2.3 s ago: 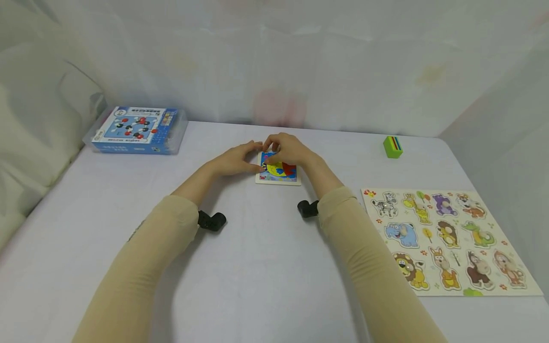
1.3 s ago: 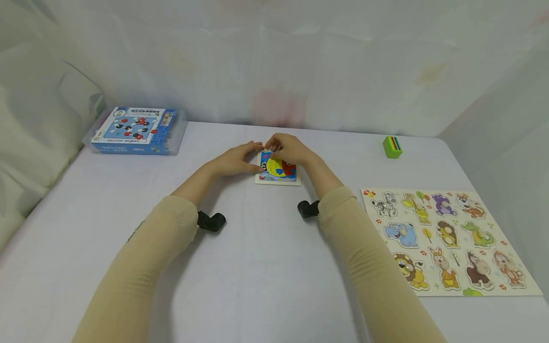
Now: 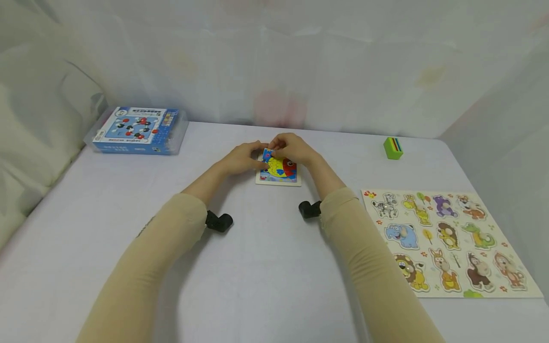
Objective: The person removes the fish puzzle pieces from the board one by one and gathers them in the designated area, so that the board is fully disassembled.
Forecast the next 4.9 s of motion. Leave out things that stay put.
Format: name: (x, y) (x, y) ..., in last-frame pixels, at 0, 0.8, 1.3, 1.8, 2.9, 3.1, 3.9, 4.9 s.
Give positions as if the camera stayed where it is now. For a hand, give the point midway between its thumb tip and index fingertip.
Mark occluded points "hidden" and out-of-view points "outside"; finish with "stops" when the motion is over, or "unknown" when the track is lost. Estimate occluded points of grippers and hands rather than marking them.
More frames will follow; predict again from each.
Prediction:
blue fish-tail corner puzzle piece: (268, 154) (269, 152) (296, 139) (323, 140) (323, 154) (321, 156) stops
right hand: (264, 151) (265, 147) (290, 133) (317, 135) (319, 148) (317, 150) (316, 152) (291, 146)

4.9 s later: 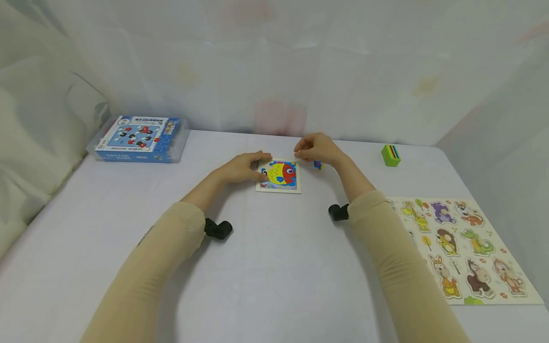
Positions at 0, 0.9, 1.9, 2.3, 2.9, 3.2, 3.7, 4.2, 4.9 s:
right hand: (290, 154) (270, 162) (268, 165) (268, 166) (269, 166) (270, 164) (272, 160) stops

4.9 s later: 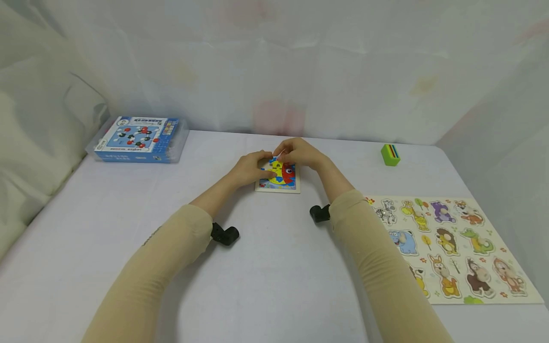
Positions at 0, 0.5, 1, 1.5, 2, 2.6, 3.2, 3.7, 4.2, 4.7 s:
yellow and blue fish-back puzzle piece: (277, 163) (280, 159) (305, 153) (328, 156) (333, 162) (331, 163) stops
right hand: (271, 157) (274, 153) (299, 147) (323, 150) (328, 156) (327, 158) (326, 159) (327, 157) (312, 150) (291, 155)

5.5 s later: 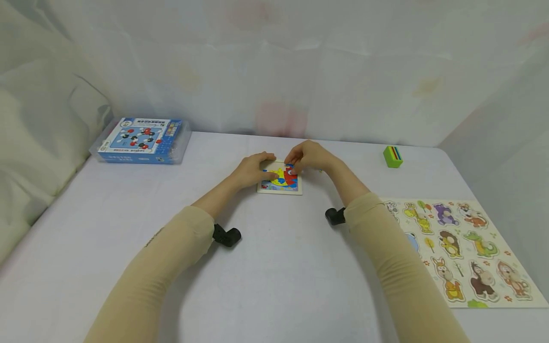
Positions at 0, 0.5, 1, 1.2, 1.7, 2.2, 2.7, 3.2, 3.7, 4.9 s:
red and blue fish-eye puzzle piece: (291, 170) (291, 170) (292, 170) (292, 170) (292, 169) (291, 166) (292, 164) (308, 149) (334, 143) (354, 165)
left hand: (271, 166) (272, 166) (283, 168) stops
right hand: (284, 168) (283, 170) (285, 170) (285, 171) (284, 171) (284, 166) (286, 161) (302, 145) (327, 138) (347, 162)

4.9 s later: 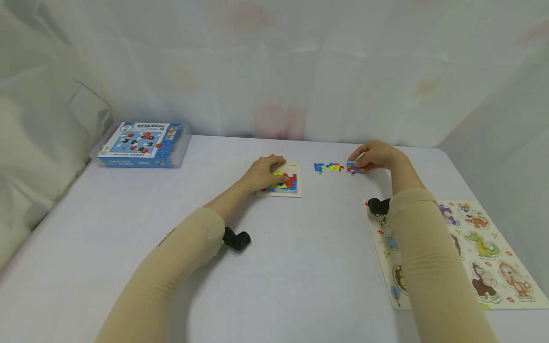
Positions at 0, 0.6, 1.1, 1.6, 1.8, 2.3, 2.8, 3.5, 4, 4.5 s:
right hand: (346, 164) (346, 164) (346, 163) (329, 153) (316, 154) (287, 160) (268, 167) (262, 177) stops

